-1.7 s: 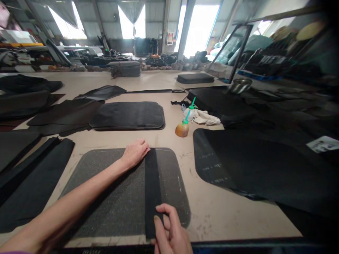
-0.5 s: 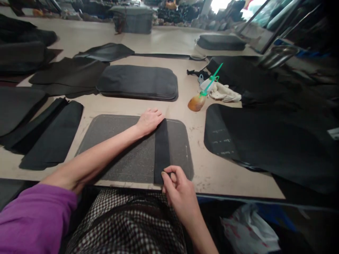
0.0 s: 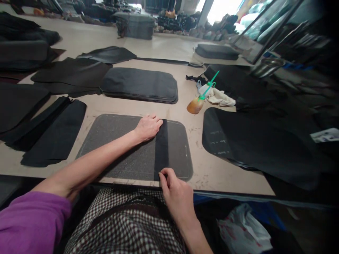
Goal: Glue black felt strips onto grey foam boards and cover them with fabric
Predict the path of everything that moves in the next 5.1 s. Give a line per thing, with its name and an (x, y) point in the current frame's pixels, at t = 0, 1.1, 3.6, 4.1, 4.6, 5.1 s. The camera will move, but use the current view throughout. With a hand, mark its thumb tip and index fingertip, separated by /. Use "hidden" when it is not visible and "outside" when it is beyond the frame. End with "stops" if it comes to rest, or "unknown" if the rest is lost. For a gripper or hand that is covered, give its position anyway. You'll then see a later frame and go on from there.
black felt strip: hidden hidden (37, 127) (33, 112) (79, 154) (97, 165)
left hand: (161, 126)/(159, 126) (179, 120)/(177, 121) (67, 135)/(70, 132) (3, 103)/(22, 106) (79, 194)/(81, 188) (78, 206)/(91, 204)
right hand: (163, 174)/(162, 175) (178, 157)/(170, 154) unknown

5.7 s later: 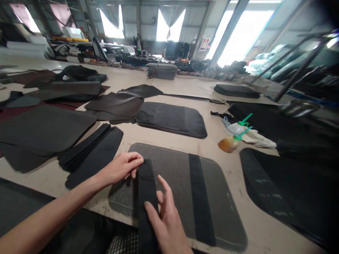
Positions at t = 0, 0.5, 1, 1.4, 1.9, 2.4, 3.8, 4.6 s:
black felt strip: (147, 205) (150, 180) (149, 181) (145, 181) (144, 181) (148, 182) (180, 177) (180, 177)
black fabric sheet with printed lettering: (294, 194) (294, 194) (294, 194) (294, 194) (294, 194) (294, 194) outside outside
left hand: (144, 160)/(143, 166) (155, 146)/(152, 147) (155, 147)/(153, 146) (153, 150)/(153, 150) (154, 154)/(151, 152) (157, 156)/(153, 153) (242, 184)/(239, 179) (322, 186)/(292, 182)
right hand: (148, 201)/(156, 179) (152, 193)/(147, 195) (151, 193)/(147, 194) (143, 197)/(147, 196) (144, 205)/(143, 202) (139, 211)/(139, 216) (318, 217)/(315, 223) outside

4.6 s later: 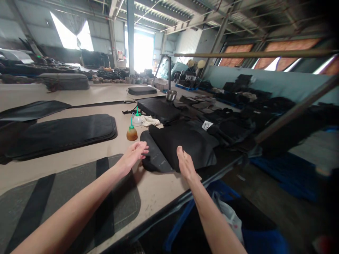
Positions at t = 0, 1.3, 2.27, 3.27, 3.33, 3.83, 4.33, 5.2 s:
black fabric sheet with printed lettering: (180, 143) (165, 163) (37, 226) (39, 230) (39, 230) (38, 232) (38, 231) (53, 227)
left hand: (147, 141)/(148, 145) (133, 153)/(133, 151) outside outside outside outside outside outside
right hand: (178, 148)/(171, 148) (203, 147)/(205, 149) (119, 176)/(129, 177) (125, 179)/(132, 182) (125, 179)/(132, 183) (125, 183)/(133, 184) (129, 189)/(137, 191) (132, 191)/(136, 175)

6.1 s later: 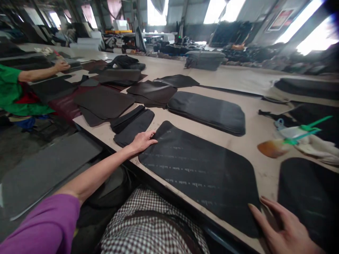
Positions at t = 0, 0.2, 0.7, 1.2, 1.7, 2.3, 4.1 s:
left hand: (157, 141)/(157, 135) (157, 141)/(156, 135) (157, 142)/(156, 135) (157, 142)/(156, 135) (158, 142)/(156, 135) (158, 143)/(155, 135) (155, 157)/(165, 146)
right hand: (254, 210)/(260, 202) (253, 210)/(260, 203) (254, 209)/(260, 202) (255, 210)/(260, 202) (256, 209)/(259, 201) (258, 208)/(260, 198) outside/(277, 237)

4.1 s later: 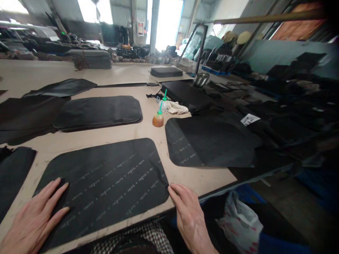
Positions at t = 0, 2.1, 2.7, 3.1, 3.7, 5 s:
black fabric sheet with printed lettering: (106, 185) (71, 188) (71, 188) (71, 188) hidden hidden
plain black foam sheet: hidden outside hidden outside (92, 198) (90, 196)
left hand: (61, 210)/(64, 187) outside outside unknown

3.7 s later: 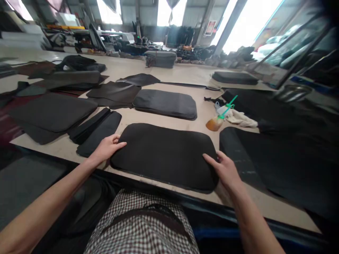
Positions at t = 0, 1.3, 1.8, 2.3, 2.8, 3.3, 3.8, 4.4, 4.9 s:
amber glue bottle with green nozzle: (215, 123) (215, 123) (215, 121) (196, 126) (146, 144) (137, 146) (145, 127) (183, 130) (232, 146)
left hand: (127, 143)/(125, 140) (139, 150)/(142, 140) unknown
right hand: (205, 155)/(206, 150) (221, 141)/(228, 138) (218, 117)/(221, 117) (200, 127)/(203, 119) (138, 148)/(143, 136) (130, 149)/(128, 137) (138, 128)/(139, 119) (179, 130)/(180, 121) (227, 144)/(235, 137)

